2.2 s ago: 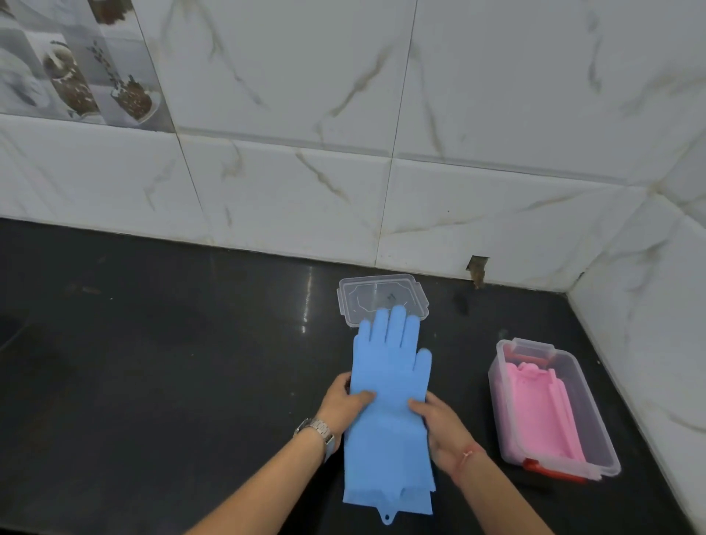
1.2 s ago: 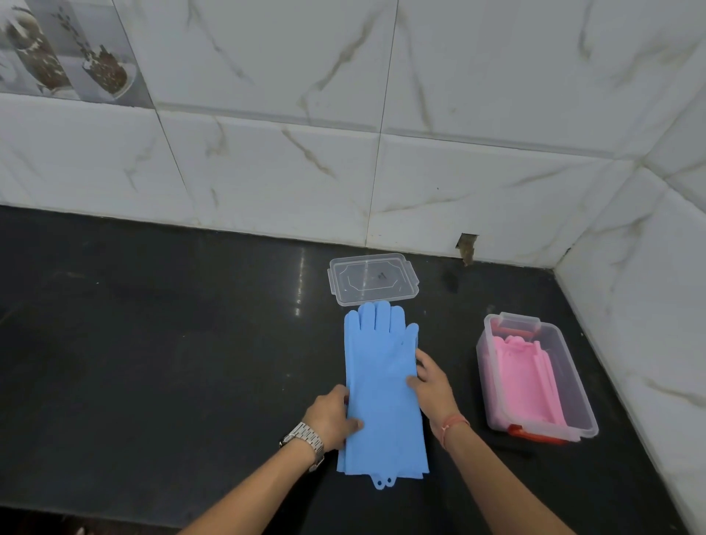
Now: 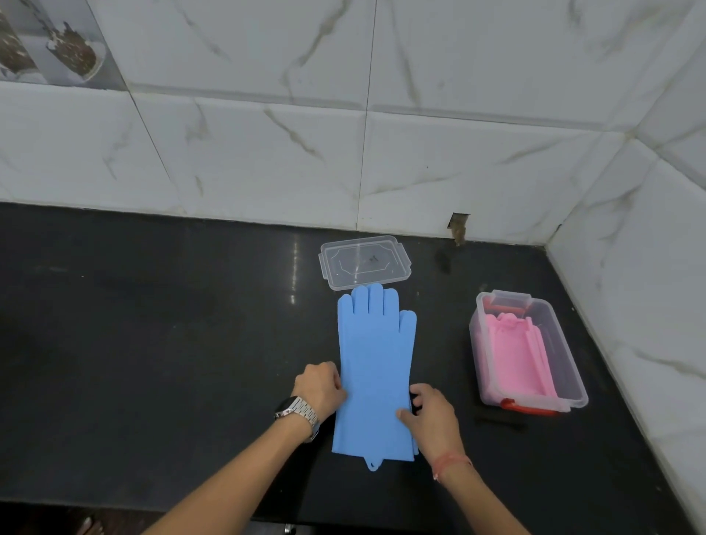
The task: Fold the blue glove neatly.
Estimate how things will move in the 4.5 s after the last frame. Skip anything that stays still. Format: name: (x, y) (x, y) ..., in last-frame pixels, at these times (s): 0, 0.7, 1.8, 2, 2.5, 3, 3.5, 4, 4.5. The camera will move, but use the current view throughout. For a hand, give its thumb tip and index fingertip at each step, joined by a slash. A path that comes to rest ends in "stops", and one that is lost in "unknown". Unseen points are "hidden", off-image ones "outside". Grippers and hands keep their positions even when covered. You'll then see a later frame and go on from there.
blue rubber gloves: (375, 375) (377, 368) (379, 379) (384, 366) (390, 356) (385, 353) (385, 353) (386, 356) (391, 361)
left hand: (338, 388)/(337, 386) (348, 418)/(364, 371) (348, 388)/(356, 387) (351, 373)/(355, 367) (365, 346)/(353, 347) (384, 339)/(384, 315) (383, 335)/(383, 310) (383, 334)/(382, 310) (384, 352)/(359, 346)
right hand: (400, 410)/(406, 393) (401, 391)/(401, 369) (398, 404)/(390, 389) (407, 380)/(397, 379) (416, 353)/(411, 359) (390, 335)/(395, 309) (389, 334)/(395, 308) (389, 335)/(392, 308) (403, 363)/(422, 360)

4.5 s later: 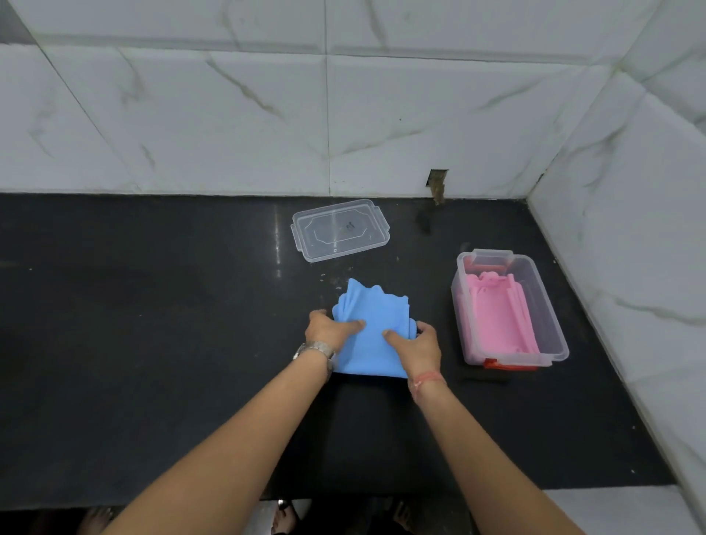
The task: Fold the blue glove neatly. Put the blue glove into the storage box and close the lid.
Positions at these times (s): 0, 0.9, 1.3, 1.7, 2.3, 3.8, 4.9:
blue rubber gloves: (373, 331) (516, 298) (510, 305) (512, 310) (504, 313) (494, 310) (484, 286)
left hand: (364, 323)/(339, 319) (512, 301)/(488, 270) (497, 313)/(487, 257) (512, 294)/(491, 253) (487, 292)/(508, 246) (478, 316)/(497, 279) (482, 316)/(493, 278)
right hand: (384, 332)/(405, 327) (533, 295)/(531, 285) (521, 295)/(519, 291) (522, 296)/(513, 298) (511, 290)/(524, 255) (486, 313)/(494, 275) (487, 318)/(490, 270)

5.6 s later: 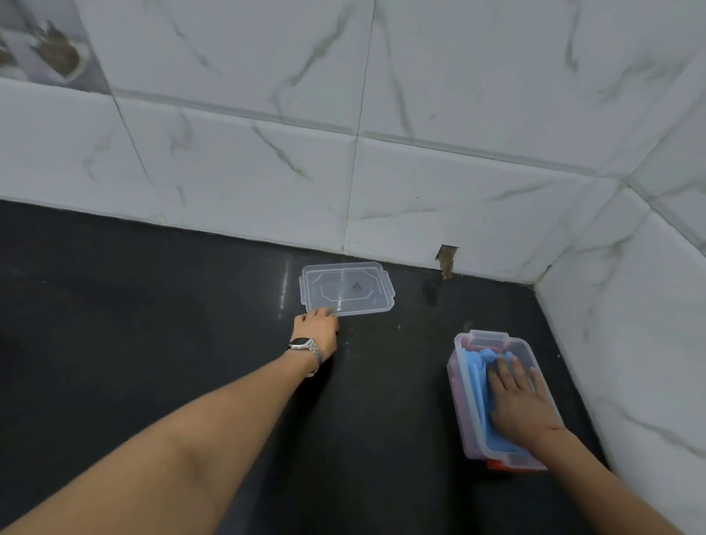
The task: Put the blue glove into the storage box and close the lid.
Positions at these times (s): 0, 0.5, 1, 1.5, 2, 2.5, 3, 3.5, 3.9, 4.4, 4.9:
blue rubber gloves: (485, 397) (488, 386) (510, 400) (510, 400) (510, 400) (510, 400) (510, 400) (482, 420) (459, 432) (516, 408) (519, 399)
clear plastic lid: (346, 288) (338, 305) (417, 320) (502, 364) (505, 392) (503, 396) (500, 391) (475, 414) (456, 427) (512, 401) (514, 393)
clear storage box with red latches: (502, 402) (502, 402) (502, 402) (502, 402) (502, 402) (502, 402) (504, 401) (478, 425) (460, 436) (515, 411) (516, 404)
left hand: (328, 332)/(336, 329) (331, 337)/(336, 320) (389, 336)/(388, 330) (472, 379)/(465, 356) (488, 414)/(468, 399) (488, 419)/(463, 389) (493, 419)/(479, 404) (451, 374)/(453, 326) (454, 372)/(439, 375) (476, 393)/(471, 396) (496, 416)/(477, 404)
right hand: (488, 394)/(490, 356) (481, 407)/(487, 357) (429, 371)/(450, 337) (549, 377)/(554, 351) (562, 417)/(564, 391) (558, 418)/(559, 395) (549, 409)/(544, 391) (523, 409)/(505, 391) (503, 392)/(491, 360) (555, 442)/(569, 433) (566, 441)/(559, 436)

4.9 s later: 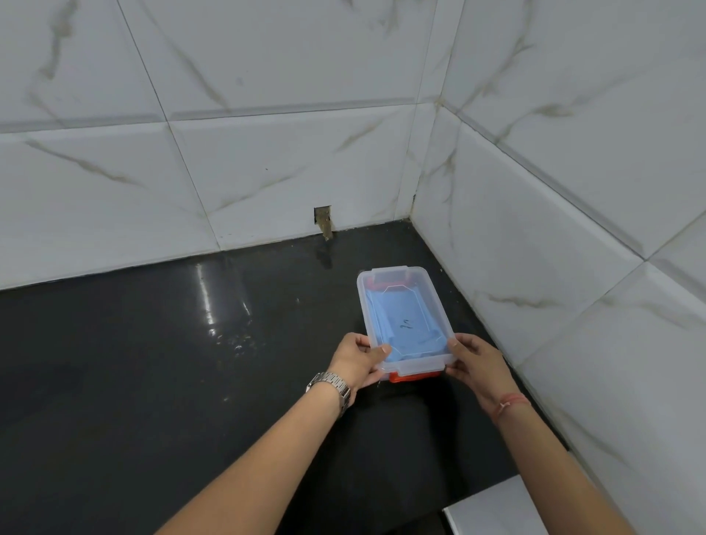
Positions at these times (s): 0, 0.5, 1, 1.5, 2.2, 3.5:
blue rubber gloves: (405, 323) (405, 323) (405, 323) (362, 351) (386, 321) (414, 311)
clear plastic lid: (405, 318) (407, 316) (401, 316) (361, 349) (387, 318) (415, 308)
clear storage box with red latches: (405, 327) (407, 323) (401, 323) (361, 357) (387, 325) (415, 314)
left hand: (390, 344)/(375, 341) (418, 389)/(422, 351) (416, 381)/(419, 364) (338, 320)/(338, 297) (360, 332)/(355, 342) (426, 373)/(429, 357)
right hand: (449, 339)/(445, 337) (447, 356)/(433, 354) (429, 357)/(435, 355) (412, 314)/(409, 307) (430, 354)/(423, 352) (444, 362)/(442, 351)

